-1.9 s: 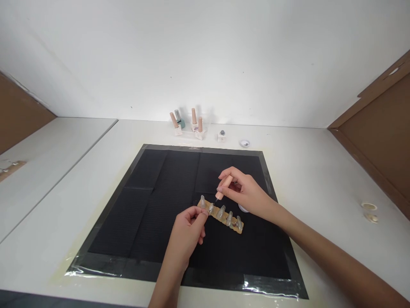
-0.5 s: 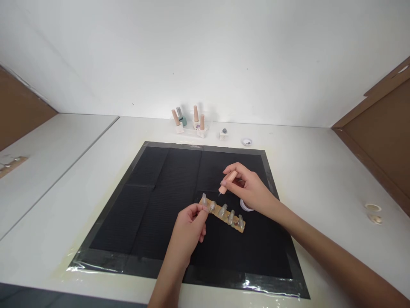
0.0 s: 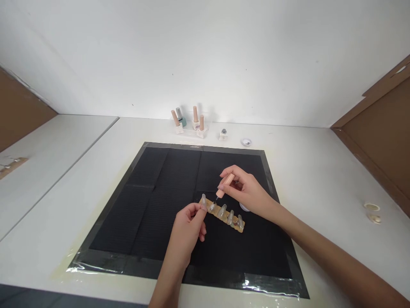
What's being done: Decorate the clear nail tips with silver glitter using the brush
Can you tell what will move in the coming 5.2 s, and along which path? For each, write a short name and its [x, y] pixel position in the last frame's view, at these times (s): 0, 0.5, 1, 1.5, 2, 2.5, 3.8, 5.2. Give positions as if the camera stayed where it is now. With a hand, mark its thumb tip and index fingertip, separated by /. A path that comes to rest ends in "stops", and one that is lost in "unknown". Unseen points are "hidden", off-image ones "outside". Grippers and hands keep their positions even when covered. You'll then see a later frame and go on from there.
peach-handled nail brush: [224, 187] [235, 177] [259, 180] [263, 187] [266, 187] [266, 187] [269, 185] [267, 189]
clear nail tip on metal stand: [204, 199] [204, 199] [204, 199] [203, 203] [204, 205] [203, 204] [203, 195] [226, 198]
left hand: [210, 206]/[207, 213] [197, 209]/[190, 196] [201, 208]/[202, 180] [203, 208]/[207, 202] [208, 208]/[210, 206] [206, 207]/[210, 204] [206, 199]/[209, 201] [234, 200]/[226, 200]
right hand: [220, 184]/[221, 180] [232, 174]/[232, 170] [256, 175]/[257, 171] [259, 180]/[259, 177] [262, 181]/[263, 178] [263, 180]/[264, 177] [266, 179]/[265, 175] [262, 189]/[260, 181]

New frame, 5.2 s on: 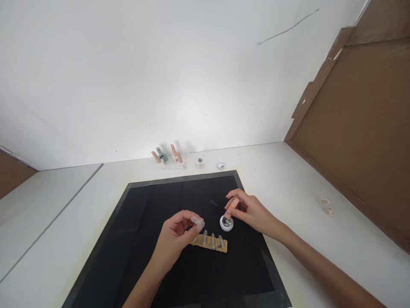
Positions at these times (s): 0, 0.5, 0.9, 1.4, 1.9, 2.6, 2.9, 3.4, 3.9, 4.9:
peach-handled nail brush: [232, 207] [231, 209] [231, 207] [237, 208] [232, 219] [241, 204] [238, 204] [236, 201] [238, 204] [239, 204]
clear nail tip on metal stand: [198, 222] [196, 220] [197, 222] [207, 230] [214, 236] [210, 232] [209, 232] [209, 229] [207, 229] [173, 209]
left hand: [203, 223]/[199, 224] [200, 222]/[194, 222] [202, 224]/[198, 226] [210, 231]/[215, 237] [215, 239]/[220, 248] [213, 233]/[218, 237] [215, 235]/[214, 239] [213, 234]/[212, 238] [212, 234]/[211, 238] [179, 215]/[180, 216]
right hand: [228, 208]/[226, 201] [228, 207]/[226, 202] [228, 204]/[227, 199] [235, 208]/[237, 191] [230, 222]/[231, 204] [240, 206]/[244, 192] [240, 207]/[240, 190] [240, 196]/[236, 187] [239, 195]/[233, 185] [243, 199]/[235, 194]

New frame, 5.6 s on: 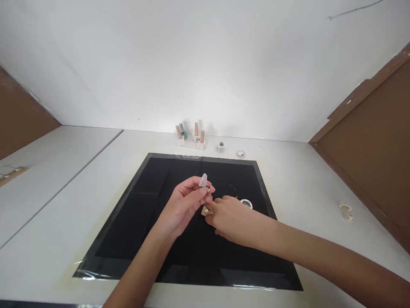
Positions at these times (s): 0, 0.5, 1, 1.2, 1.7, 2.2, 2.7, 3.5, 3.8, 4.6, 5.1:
peach-handled nail brush: hidden hidden [228, 193] [227, 196] [226, 197] [226, 198] [227, 198] [228, 199] [236, 189] [295, 187] [287, 176]
clear nail tip on metal stand: [204, 181] [201, 180] [200, 178] [200, 178] [202, 178] [203, 177] [204, 178] [204, 178] [207, 181] [254, 203] [253, 198]
left hand: [209, 187]/[211, 189] [206, 187]/[209, 189] [205, 184]/[207, 184] [206, 185]/[207, 185] [206, 183]/[208, 184] [207, 184]/[209, 184] [208, 184]/[210, 186] [208, 184]/[210, 186] [211, 185]/[213, 186] [257, 198]/[257, 202] [253, 205]/[248, 199]
right hand: [218, 227]/[214, 223] [215, 225]/[214, 227] [218, 208]/[218, 205] [218, 212]/[218, 210] [219, 210]/[218, 210] [220, 209]/[218, 211] [221, 210]/[222, 210] [226, 207]/[225, 211] [227, 196]/[222, 194] [298, 163]/[273, 170] [298, 173]/[277, 171]

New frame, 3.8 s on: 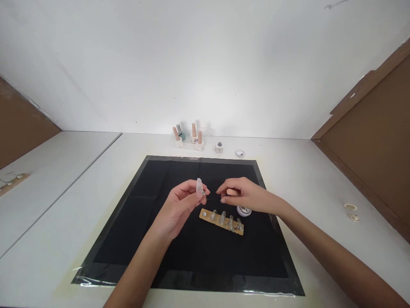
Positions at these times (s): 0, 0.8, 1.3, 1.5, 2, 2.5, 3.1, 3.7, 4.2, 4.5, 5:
peach-handled nail brush: [232, 192] [293, 189] [284, 179] [287, 188] [284, 195] [310, 200] [298, 214] [298, 207] [295, 211] [292, 199] [269, 195]
clear nail tip on metal stand: [199, 187] [248, 208] [248, 204] [249, 208] [246, 205] [251, 210] [258, 218] [262, 222] [265, 227] [262, 224] [244, 205]
left hand: [204, 190]/[206, 191] [252, 203]/[252, 207] [247, 211]/[242, 204] [248, 211]/[244, 207] [247, 209]/[242, 206] [250, 212]/[248, 213] [258, 223]/[254, 222] [261, 227]/[257, 224] [263, 233]/[259, 228] [262, 229]/[257, 225] [247, 206]/[247, 207]
right hand: [222, 200]/[218, 198] [295, 164]/[270, 172] [295, 176]/[274, 173] [292, 176]/[273, 183] [304, 175]/[263, 177] [323, 198]/[294, 196] [298, 207]/[272, 200] [292, 197]/[277, 193] [287, 202]/[272, 198] [287, 190]/[278, 192] [261, 188]/[260, 200]

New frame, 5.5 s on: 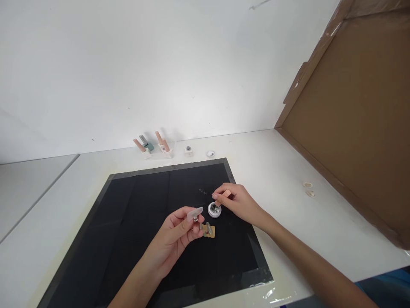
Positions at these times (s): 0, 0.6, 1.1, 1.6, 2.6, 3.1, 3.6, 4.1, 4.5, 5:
peach-handled nail brush: [222, 198] [237, 191] [231, 209] [232, 200] [226, 200] [228, 196] stops
clear nail tip on metal stand: [195, 213] [202, 217] [209, 221] [209, 223] [203, 216] stops
left hand: [196, 215]/[200, 213] [203, 217]/[203, 217] [209, 228]/[206, 226] [207, 228]/[206, 226] [201, 217]/[203, 221] stops
right hand: [213, 194]/[214, 201] [238, 175]/[228, 189] [233, 206]/[221, 210] [233, 193]/[222, 196] [223, 210]/[224, 200] [228, 204]/[225, 195] [226, 205]/[228, 200] [226, 205]/[223, 191] [226, 206]/[221, 189] [226, 206]/[220, 189]

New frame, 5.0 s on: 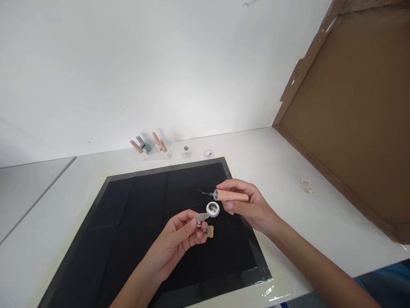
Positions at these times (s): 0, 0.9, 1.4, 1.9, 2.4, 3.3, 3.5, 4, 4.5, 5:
peach-handled nail brush: [229, 196] [236, 191] [232, 199] [232, 200] [232, 207] [229, 205] [230, 203] [229, 211] [228, 206] [229, 203]
clear nail tip on metal stand: [202, 217] [203, 219] [204, 220] [204, 221] [206, 223] [210, 229] [211, 232] [211, 229] [213, 232] [213, 233]
left hand: [200, 218]/[202, 225] [201, 219]/[203, 224] [203, 220]/[204, 224] [203, 219]/[204, 224] [203, 228]/[202, 225] [207, 235]/[204, 233] [208, 237]/[205, 234] [208, 236]/[206, 233] [210, 240]/[207, 237] [210, 241]/[207, 238]
right hand: [224, 206]/[218, 189] [228, 192]/[229, 195] [231, 191]/[222, 202] [233, 193]/[222, 201] [230, 200]/[220, 211] [225, 198]/[219, 212] [226, 194]/[219, 206] [224, 205]/[219, 219] [223, 198]/[218, 211] [225, 193]/[219, 207]

